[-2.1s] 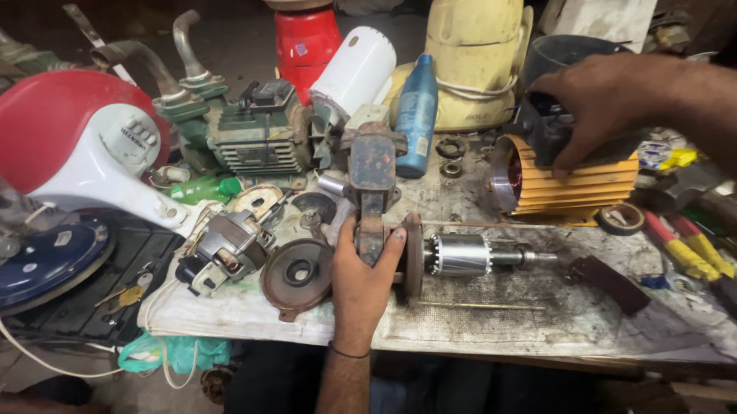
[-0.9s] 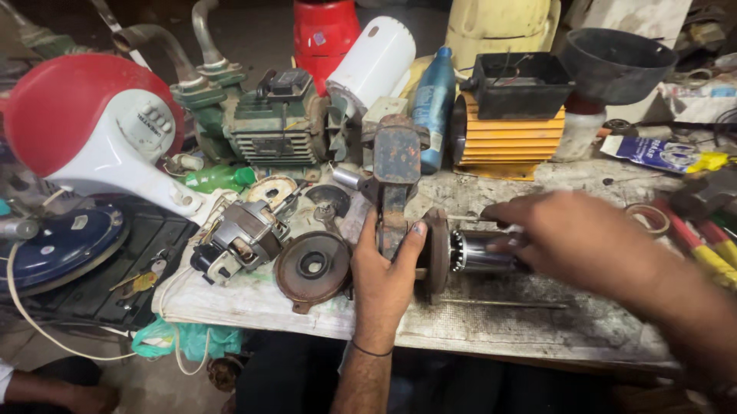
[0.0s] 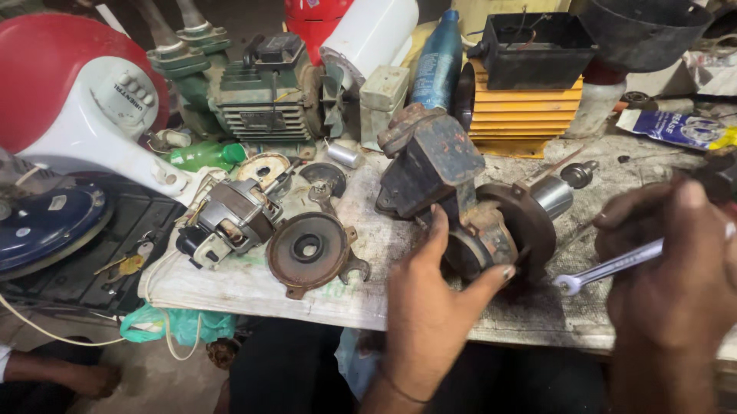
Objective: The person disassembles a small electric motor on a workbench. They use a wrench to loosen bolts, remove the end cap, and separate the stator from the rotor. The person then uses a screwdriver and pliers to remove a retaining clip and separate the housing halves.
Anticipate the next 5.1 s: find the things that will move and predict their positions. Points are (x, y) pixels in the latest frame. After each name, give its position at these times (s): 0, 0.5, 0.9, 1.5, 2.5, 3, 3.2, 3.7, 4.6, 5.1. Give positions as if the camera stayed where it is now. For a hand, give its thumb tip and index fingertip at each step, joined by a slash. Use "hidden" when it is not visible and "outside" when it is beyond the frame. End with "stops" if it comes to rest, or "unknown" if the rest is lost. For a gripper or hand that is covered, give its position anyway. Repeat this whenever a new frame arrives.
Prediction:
rusty pump body with rotor shaft: (466, 195) (462, 192) (459, 192) (445, 199) (445, 192) (431, 181) (395, 161) (433, 156) (453, 188) (434, 162)
silver open-ended wrench: (616, 263) (535, 263) (533, 273) (516, 249) (522, 231) (461, 206) hidden hidden (526, 251) (415, 206)
left hand: (502, 277)/(440, 216) (483, 260)/(467, 221) (475, 253)/(463, 226) (460, 251)/(451, 226) (497, 260)/(452, 213) (508, 265)/(448, 213) (498, 261)/(418, 215) (482, 260)/(446, 227) (466, 246)/(461, 231) (472, 249)/(444, 233)
right hand: (683, 190)/(626, 213) (552, 248)/(539, 252) (520, 271)/(527, 263) (496, 249)/(502, 238) (497, 223)/(506, 230) (452, 184)/(468, 156) (401, 186)/(408, 158) (409, 229)/(395, 196) (524, 232)/(560, 241) (441, 211)/(424, 189)

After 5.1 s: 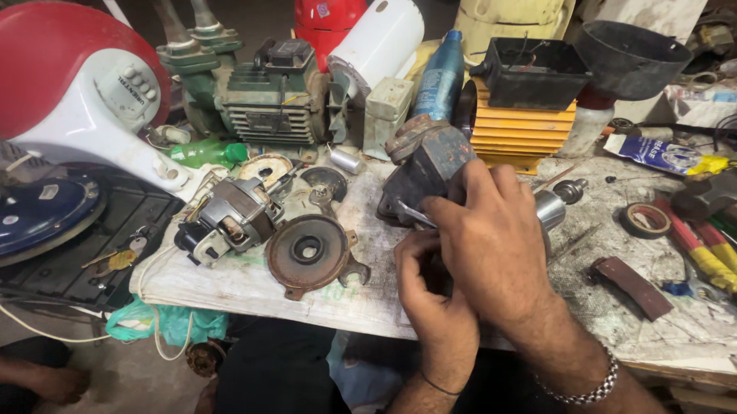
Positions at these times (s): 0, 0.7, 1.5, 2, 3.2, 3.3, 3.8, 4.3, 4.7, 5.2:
rusty pump body with rotor shaft: (440, 173) (459, 201) stops
silver open-ended wrench: (419, 215) (438, 230) (432, 265) (600, 244) (553, 251) (548, 251) (548, 253) (569, 248) (590, 244) (596, 245)
left hand: (473, 259)/(447, 241) (453, 245)/(439, 222) (439, 269)/(429, 244) (470, 254)/(448, 219) (472, 253)/(458, 216) (472, 255)/(455, 217) (473, 255)/(467, 217) (471, 254)/(468, 215) (469, 253)/(466, 213) (464, 254)/(463, 218)
right hand: (445, 221)/(429, 199) (530, 238)/(520, 215) (494, 296)/(490, 255) (558, 250)/(565, 227) (543, 264)/(532, 233) (540, 266)/(532, 234) (539, 267)/(538, 241) (562, 262)/(564, 234) (580, 254)/(582, 228) (584, 254)/(586, 227)

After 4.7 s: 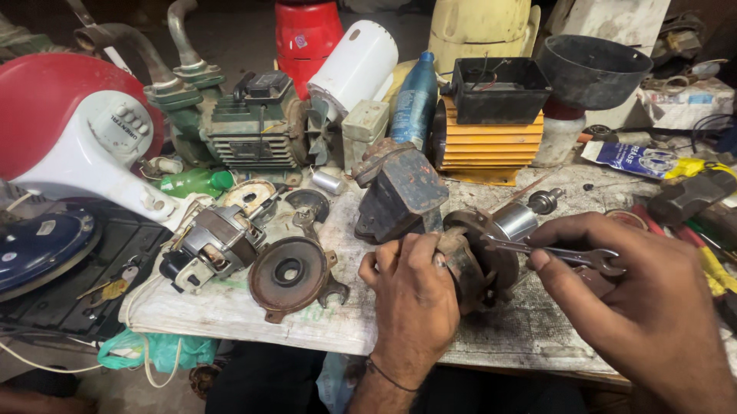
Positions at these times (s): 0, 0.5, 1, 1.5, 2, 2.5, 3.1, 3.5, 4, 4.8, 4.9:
left hand: (441, 267)/(433, 227) (438, 267)/(432, 233) (440, 272)/(448, 241) (441, 273)/(428, 239) (436, 271)/(436, 237) (437, 275)/(424, 239) (432, 270)/(424, 237) (434, 275)/(421, 240) (434, 273)/(434, 237) (370, 256)/(357, 221) (326, 256)/(307, 221)
right hand: (544, 264)/(545, 237) (547, 263)/(548, 236) (545, 265)/(547, 237) (546, 267)/(551, 239) (545, 271)/(546, 245) (543, 271)/(545, 244) (543, 274)/(538, 250) (537, 274)/(535, 251) (534, 276)/(535, 255) (544, 273)/(545, 249) (543, 271)/(547, 248)

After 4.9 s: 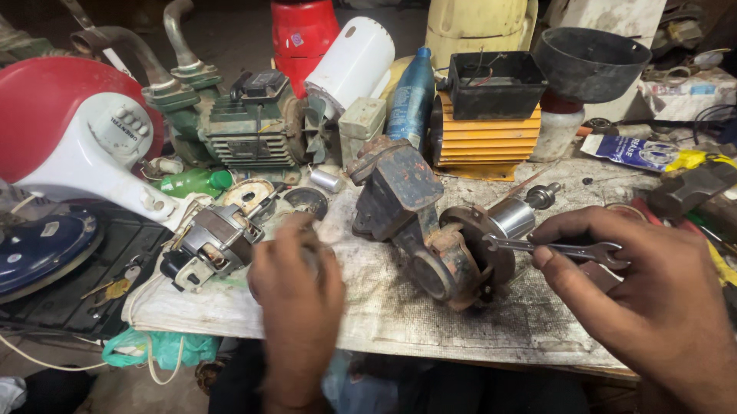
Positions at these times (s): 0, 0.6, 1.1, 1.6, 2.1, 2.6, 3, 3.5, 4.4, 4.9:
silver open-ended wrench: (556, 248) (552, 248) (519, 306) (509, 338) (496, 328) (497, 320) (488, 302) (457, 270) (431, 309) (435, 346)
left hand: (328, 252)/(308, 217) (289, 291)/(270, 245) (449, 314)/(405, 224) (452, 316)/(415, 222) (446, 315)/(444, 232) (452, 303)/(451, 227) (479, 309)/(448, 224) (475, 321)/(443, 223) (440, 315)/(437, 229) (447, 317)/(439, 230)
right hand: (546, 261)/(549, 237) (543, 262)/(541, 241) (509, 314)/(504, 293) (505, 340)/(505, 332) (491, 333)/(498, 319) (489, 326)/(513, 316) (474, 318)/(501, 289) (461, 286)/(464, 254) (434, 327)/(431, 298) (442, 386)/(420, 359)

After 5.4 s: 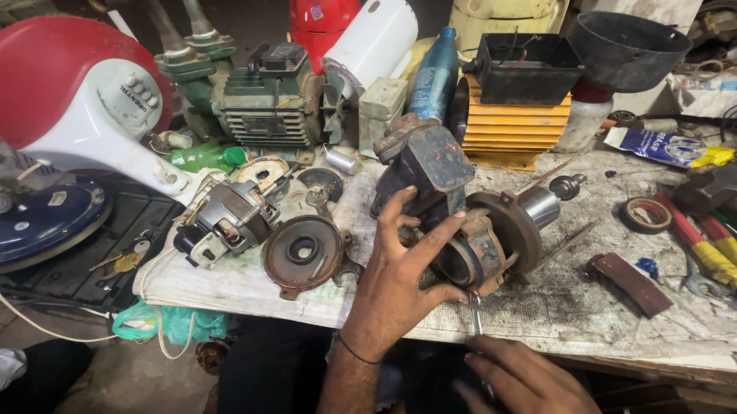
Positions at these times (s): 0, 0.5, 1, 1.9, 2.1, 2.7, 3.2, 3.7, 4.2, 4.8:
silver open-ended wrench: (478, 328) (497, 315) (512, 325) (448, 250) (401, 255) (466, 334) (543, 318) (514, 299) (415, 302) (472, 346)
left hand: (466, 306)/(462, 218) (467, 303)/(465, 220) (468, 301)/(466, 219) (465, 294)/(439, 198) (394, 265)/(396, 200) (456, 304)/(460, 288) (473, 308)/(466, 298) (470, 307)/(464, 299) (408, 281)/(416, 262) (453, 308)/(458, 291)
right hand: (471, 386)/(477, 360) (502, 337)/(504, 317) (507, 336)/(506, 304) (453, 270)/(456, 244) (425, 277)/(417, 249) (479, 366)/(450, 329) (549, 322)/(553, 307) (506, 306)/(516, 279) (452, 321)/(424, 291) (467, 357)/(455, 328)

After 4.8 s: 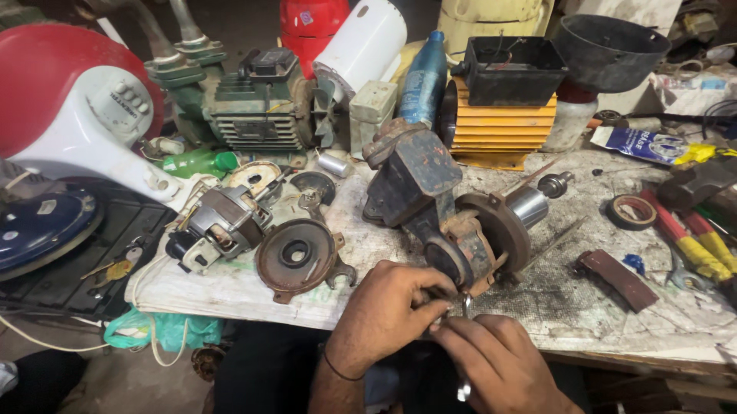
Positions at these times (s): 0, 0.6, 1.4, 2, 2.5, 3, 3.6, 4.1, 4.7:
silver open-ended wrench: (465, 345) (467, 296) (551, 351) (558, 316) (556, 313) (553, 311) (551, 310) stops
left hand: (446, 308)/(450, 291) (445, 309)/(449, 288) (464, 303)/(456, 309) (463, 295)/(458, 313) (466, 300)/(461, 318) (472, 304)/(467, 310) (467, 297)/(460, 318) (464, 298)/(456, 315) (463, 302)/(457, 303)
right hand: (461, 356)/(448, 327) (478, 304)/(473, 279) (538, 345)/(547, 333) (547, 317)/(558, 305) (547, 315)/(557, 301) (547, 314)/(559, 296) (544, 313)/(555, 295) (544, 314)/(553, 297) (538, 314)/(546, 296)

